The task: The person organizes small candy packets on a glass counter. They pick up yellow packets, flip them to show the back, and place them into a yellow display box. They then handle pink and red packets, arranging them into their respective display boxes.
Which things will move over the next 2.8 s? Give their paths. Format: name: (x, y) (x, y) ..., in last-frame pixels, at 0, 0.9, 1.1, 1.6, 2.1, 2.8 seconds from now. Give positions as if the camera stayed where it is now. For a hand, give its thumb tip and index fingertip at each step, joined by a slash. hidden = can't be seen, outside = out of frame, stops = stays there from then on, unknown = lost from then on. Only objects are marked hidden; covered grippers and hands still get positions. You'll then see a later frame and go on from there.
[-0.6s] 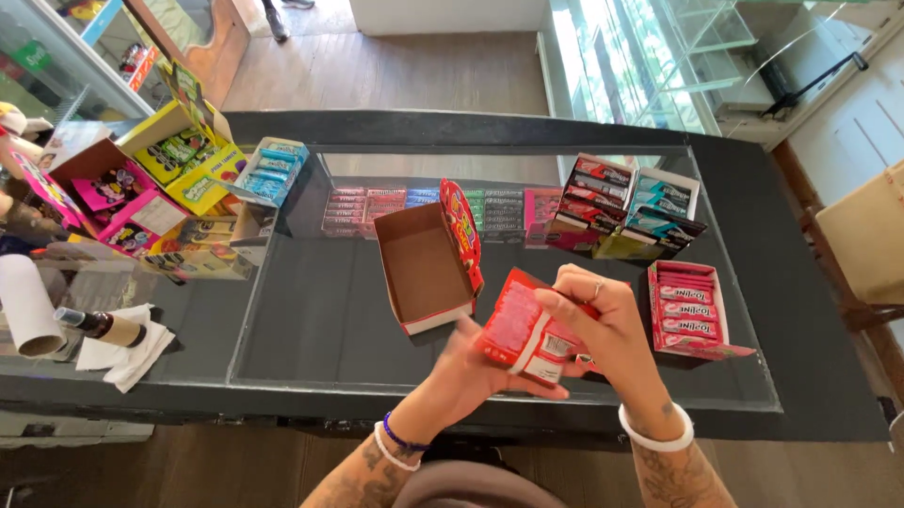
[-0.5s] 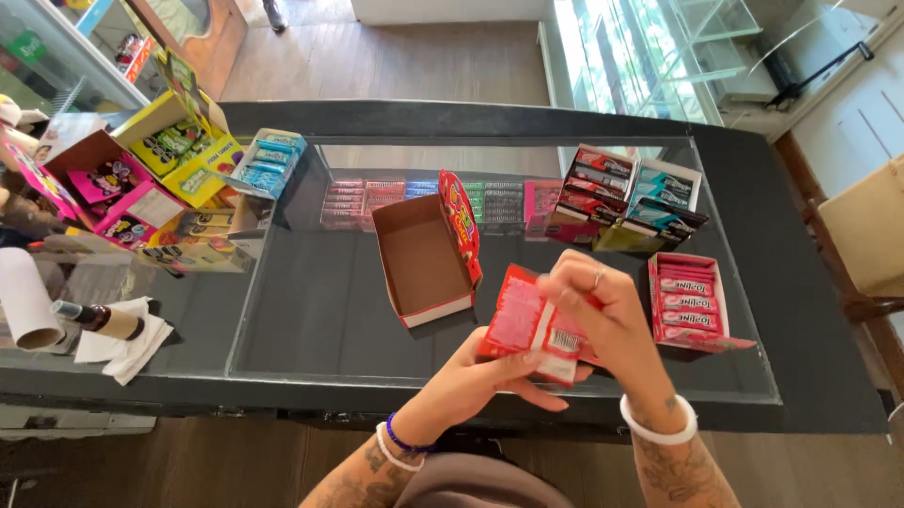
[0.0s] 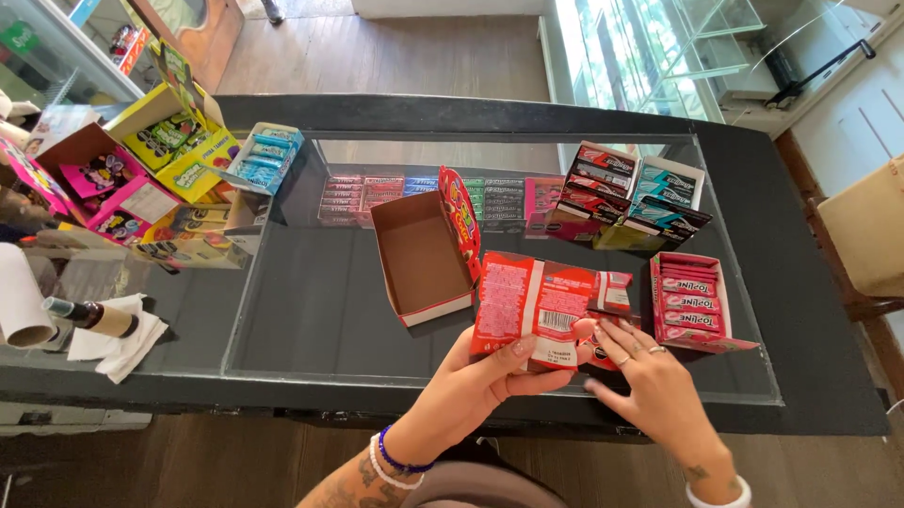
stack of red candy packets: (531, 309) (493, 305) (507, 323) (522, 368) (506, 334) (419, 217)
red candy packet: (605, 350) (617, 321) (608, 311) (552, 307) (514, 317) (418, 217)
red candy packet: (609, 292) (609, 292) hidden hidden hidden (577, 274)
left hand: (529, 339)/(565, 320) (499, 343)/(533, 302) (505, 348)/(542, 321) (495, 351)/(565, 347) (499, 361)/(534, 324) (414, 250)/(411, 194)
right hand: (594, 380)/(597, 325) (626, 347)/(631, 320) (596, 321)/(615, 286) (544, 295)/(564, 262) (508, 327)/(511, 283) (592, 289)/(589, 272)

